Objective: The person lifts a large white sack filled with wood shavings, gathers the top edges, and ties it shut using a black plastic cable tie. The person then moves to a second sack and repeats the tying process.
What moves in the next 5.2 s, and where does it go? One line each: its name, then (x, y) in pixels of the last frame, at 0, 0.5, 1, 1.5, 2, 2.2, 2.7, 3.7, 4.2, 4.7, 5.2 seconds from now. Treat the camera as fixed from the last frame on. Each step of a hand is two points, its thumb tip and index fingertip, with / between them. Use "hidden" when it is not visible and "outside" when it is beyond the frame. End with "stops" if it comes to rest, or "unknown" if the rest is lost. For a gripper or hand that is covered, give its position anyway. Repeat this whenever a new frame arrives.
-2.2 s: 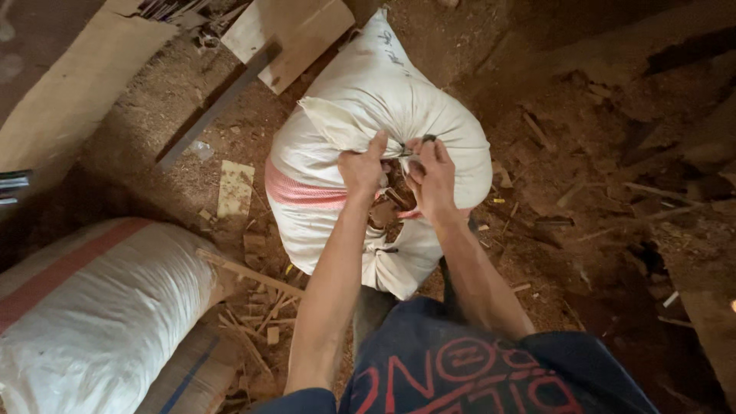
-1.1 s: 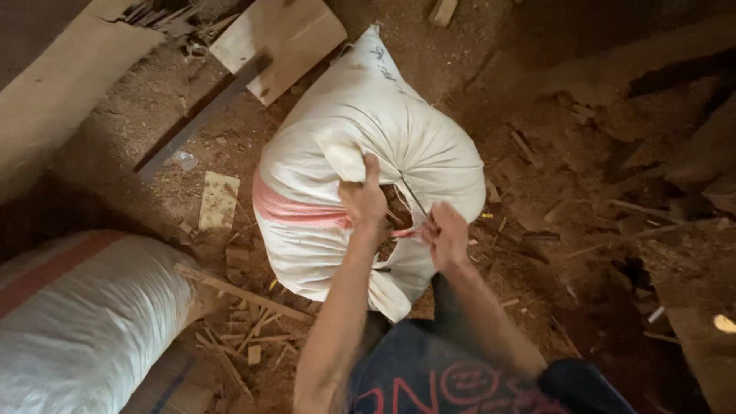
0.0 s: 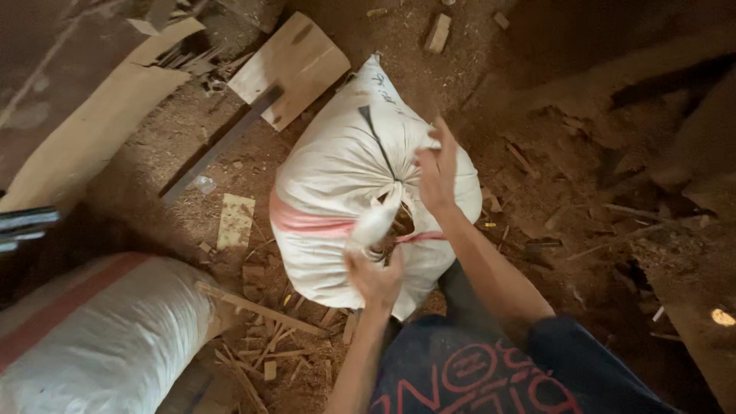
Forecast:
white sack of wood scraps with red stripe: (374, 190) (305, 362) outside outside outside hidden outside outside outside hidden outside
black plastic tie: (377, 140) (367, 155) (374, 171) (377, 144) (438, 136) (468, 83) outside outside outside (599, 8) hidden
left hand: (403, 250)/(359, 237) (373, 280)/(373, 283) (339, 278)/(351, 274) (336, 277)/(346, 279) (332, 249)/(342, 253) (338, 197)/(337, 206) outside outside/(308, 0) outside/(317, 21) outside (487, 39)/(476, 15)
right hand: (418, 161)/(423, 134) (367, 218)/(356, 197) (369, 188)/(376, 189) (387, 180)/(389, 184) (451, 180)/(447, 192) (485, 144)/(470, 153) outside outside outside (552, 38)/(534, 48) (509, 73)/(531, 77)

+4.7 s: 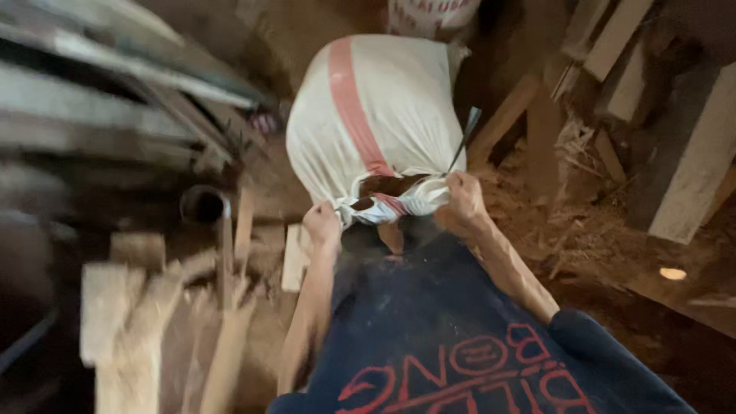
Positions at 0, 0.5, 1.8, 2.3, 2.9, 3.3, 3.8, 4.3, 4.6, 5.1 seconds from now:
white sack of wood scraps with red stripe: (376, 129) (463, 178) outside stops
left hand: (329, 203)/(338, 212) (433, 189)/(416, 182) (361, 231)/(357, 235) (381, 208)/(373, 206) (382, 224)/(396, 223) (496, 242)/(493, 225) (571, 201)/(573, 180) (556, 259)/(552, 241) (515, 362)/(514, 348) outside
right hand: (450, 176)/(447, 187) (473, 189)/(495, 177) (512, 229)/(513, 227) (521, 195)/(524, 196) (485, 131)/(489, 126) (402, 159)/(401, 156) (423, 257)/(422, 250) (380, 243)/(378, 238) (372, 310)/(369, 306) (339, 377)/(316, 383)

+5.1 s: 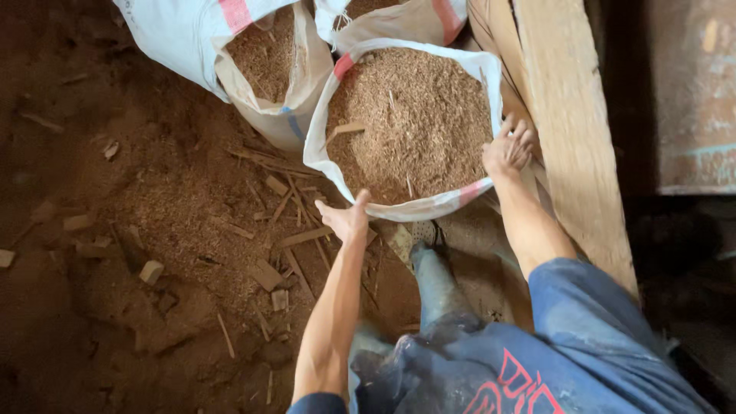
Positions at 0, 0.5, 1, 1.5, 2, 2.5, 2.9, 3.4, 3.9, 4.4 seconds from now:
white sack of wood shavings with red stripe: (405, 129) (369, 192) (410, 229) (542, 278) (547, 275) (571, 290) (540, 298) (546, 296) (539, 234) (510, 219)
left hand: (363, 195)/(317, 201) (290, 238)/(305, 232) (297, 249)/(307, 251) (392, 193)/(398, 205) (421, 213)/(406, 202) (419, 208)/(415, 211) (418, 215)/(414, 220) (391, 228)/(392, 226) (388, 184)/(382, 188) (367, 207)/(346, 194)
right hand: (483, 143)/(508, 123) (481, 169)/(476, 172) (475, 262)/(468, 265) (501, 332)/(498, 334) (486, 333)/(491, 334) (571, 309)/(573, 315) (578, 323)/(567, 321) (582, 341)/(580, 346) (576, 227)/(571, 231) (542, 239)/(549, 241)

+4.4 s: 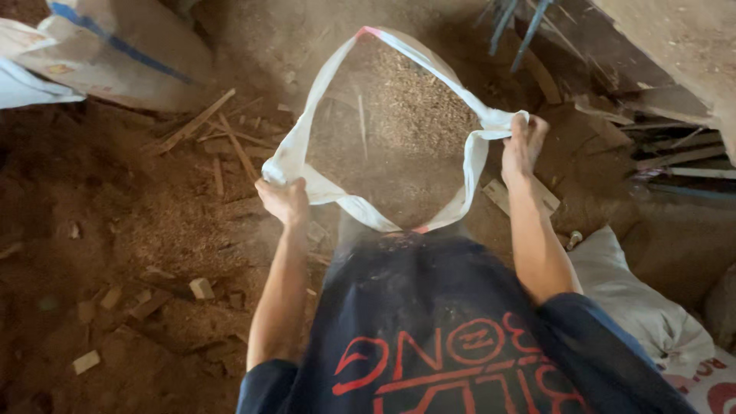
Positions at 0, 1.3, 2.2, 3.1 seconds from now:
white sack of wood shavings with red stripe: (391, 132) (427, 179) (397, 169) (387, 170)
left hand: (302, 179)/(273, 176) (296, 180)/(308, 186) (277, 191)/(293, 202) (274, 207)/(283, 216)
right hand: (515, 118)/(528, 115) (562, 159)/(556, 150) (510, 174)/(508, 174) (504, 178)/(504, 180)

